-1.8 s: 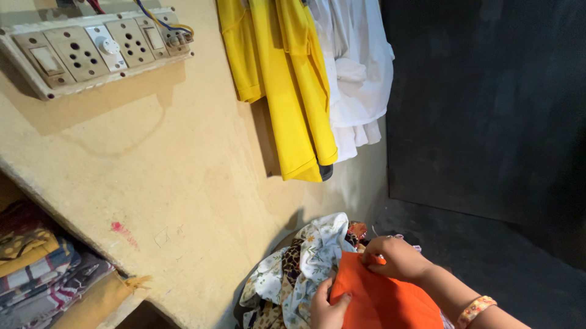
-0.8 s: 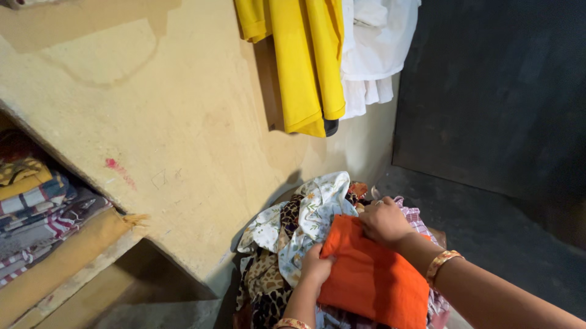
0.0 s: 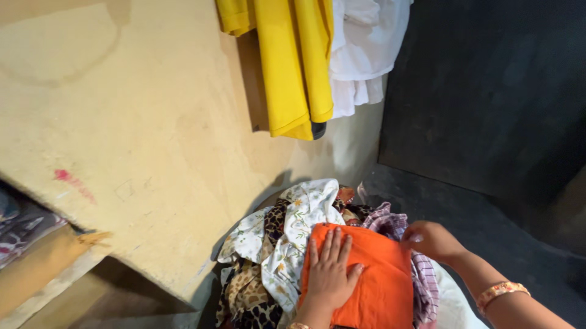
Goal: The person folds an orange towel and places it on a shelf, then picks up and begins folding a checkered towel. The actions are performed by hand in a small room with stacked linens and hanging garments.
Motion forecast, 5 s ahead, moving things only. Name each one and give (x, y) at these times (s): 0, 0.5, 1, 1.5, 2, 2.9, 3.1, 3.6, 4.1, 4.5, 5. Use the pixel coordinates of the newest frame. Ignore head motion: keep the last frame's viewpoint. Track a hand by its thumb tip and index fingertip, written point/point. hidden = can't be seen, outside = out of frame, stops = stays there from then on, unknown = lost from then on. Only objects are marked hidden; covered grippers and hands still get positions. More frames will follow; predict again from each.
orange towel: (364, 276) (358, 275) (357, 279) (355, 278) (354, 273) (354, 245) (352, 240) (307, 261) (297, 279) (296, 311) outside
left hand: (362, 266)/(347, 234) (389, 290)/(381, 253) (376, 301)/(362, 257) (356, 279)/(337, 239) (330, 243)/(309, 239) (340, 220)/(339, 211) (344, 213)/(342, 199) (244, 237)/(259, 221) (199, 272)/(203, 243) outside/(155, 296) outside
right hand: (402, 245)/(404, 238) (402, 263)/(401, 253) (411, 245)/(415, 240) (364, 281)/(367, 249) (378, 268)/(384, 245) (382, 247)/(390, 239) (378, 241)/(363, 238) (362, 249)/(340, 243) (360, 265)/(341, 259) (376, 290)/(348, 275) outside/(214, 299)

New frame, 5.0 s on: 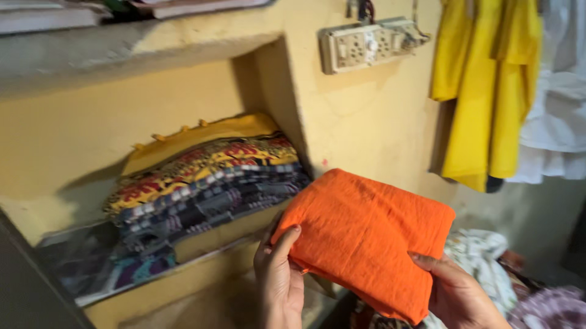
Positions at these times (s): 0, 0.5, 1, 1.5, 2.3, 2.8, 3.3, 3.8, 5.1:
orange towel: (366, 238) (245, 206) (152, 188) (101, 194) (11, 172) (37, 195) (59, 213) (76, 225) (68, 225)
left hand: (294, 228)/(287, 214) (227, 227)/(211, 201) (139, 215)/(134, 197) (70, 194)/(50, 183) outside (11, 215)/(2, 214) (61, 230)/(41, 220) (86, 238)/(73, 228) (94, 251)/(93, 248)
right hand: (421, 255)/(406, 238) (296, 233)/(295, 216) (248, 195)/(245, 180) (144, 190)/(172, 151) (44, 200)/(51, 164) (62, 221)/(63, 197) (77, 235)/(86, 216) (77, 241)/(84, 229) (85, 239)/(94, 240)

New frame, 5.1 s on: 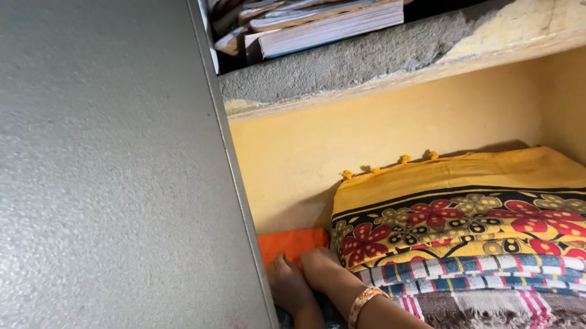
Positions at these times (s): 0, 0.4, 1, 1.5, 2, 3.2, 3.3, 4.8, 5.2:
orange towel: (291, 249) (293, 251) (285, 261) (286, 261) (286, 261) hidden hidden hidden hidden
left hand: (302, 278)/(299, 273) (294, 278)/(293, 278) (300, 253)/(305, 267) (431, 238)/(409, 217) (448, 253)/(419, 225) outside outside unknown
right hand: (301, 267)/(306, 268) (309, 281)/(308, 276) (354, 272)/(358, 235) (453, 251)/(471, 220) (470, 281)/(481, 237) outside outside unknown

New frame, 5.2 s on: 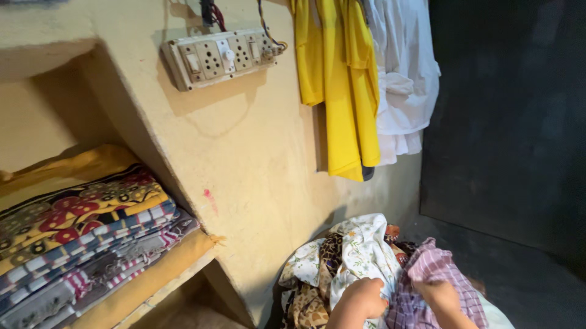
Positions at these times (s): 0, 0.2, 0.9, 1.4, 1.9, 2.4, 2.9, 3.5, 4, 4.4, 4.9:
pink checkered towel: (435, 283) (426, 291) (433, 297) (471, 275) (476, 279) (522, 266) (521, 303) (567, 303) outside outside outside
left hand: (386, 303)/(380, 282) (384, 296)/(380, 259) (402, 250)/(403, 242) (425, 275)/(420, 264) (449, 186)/(453, 181) (475, 241)/(461, 230) (487, 219)/(478, 221) (428, 279)/(427, 265) (479, 259)/(474, 250) (452, 264)/(445, 259) (529, 261)/(511, 258)
right hand: (416, 284)/(426, 294) (392, 266)/(392, 270) (411, 241)/(415, 237) (481, 195)/(480, 200) (452, 240)/(456, 227) (551, 191)/(537, 196) (476, 252)/(475, 223) outside (481, 269)/(481, 269) (561, 239)/(562, 238) (522, 253)/(514, 255)

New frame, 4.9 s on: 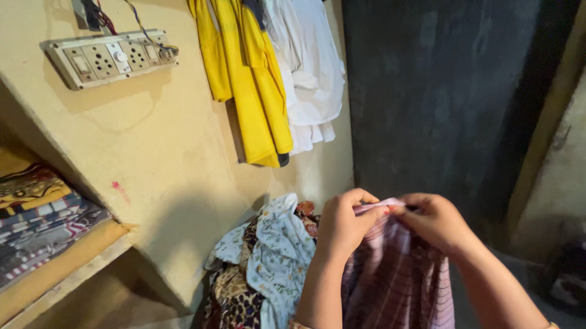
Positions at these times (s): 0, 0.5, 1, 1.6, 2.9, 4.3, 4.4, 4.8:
pink checkered towel: (396, 272) (428, 234) (405, 229) (356, 222) (360, 276) (359, 289) (359, 292) (365, 290)
left hand: (382, 208)/(374, 207) (312, 202)/(308, 192) (258, 221)/(255, 217) (220, 177)/(233, 177) (326, 236)/(335, 213) (336, 235)/(334, 233) (338, 235)/(336, 234) (349, 240)/(337, 239)
right hand: (391, 206)/(390, 209) (489, 138)/(484, 149) (516, 107)/(514, 118) (379, 85)/(377, 80) (349, 216)/(342, 204) (350, 230)/(340, 224) (349, 234)/(335, 226) (352, 230)/(340, 229)

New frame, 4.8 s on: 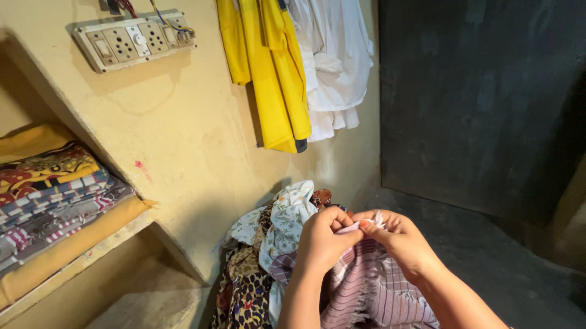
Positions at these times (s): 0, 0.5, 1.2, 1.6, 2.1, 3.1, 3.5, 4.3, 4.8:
pink checkered towel: (374, 283) (395, 269) (436, 252) (419, 238) (402, 237) (388, 250) (383, 258) (395, 270) (407, 252)
left hand: (361, 232)/(349, 230) (394, 252)/(383, 249) (396, 250)/(382, 240) (360, 197)/(351, 199) (336, 185)/(333, 188) (310, 185)/(308, 185) (319, 213)/(316, 209) (352, 241)/(348, 235) (301, 252)/(294, 243)
right hand: (364, 222)/(353, 220) (417, 205)/(408, 204) (520, 168)/(511, 168) (515, 165)/(512, 163) (499, 157)/(495, 157) (473, 158)/(464, 152) (463, 164)/(453, 155) (413, 186)/(406, 189) (463, 155)/(456, 157)

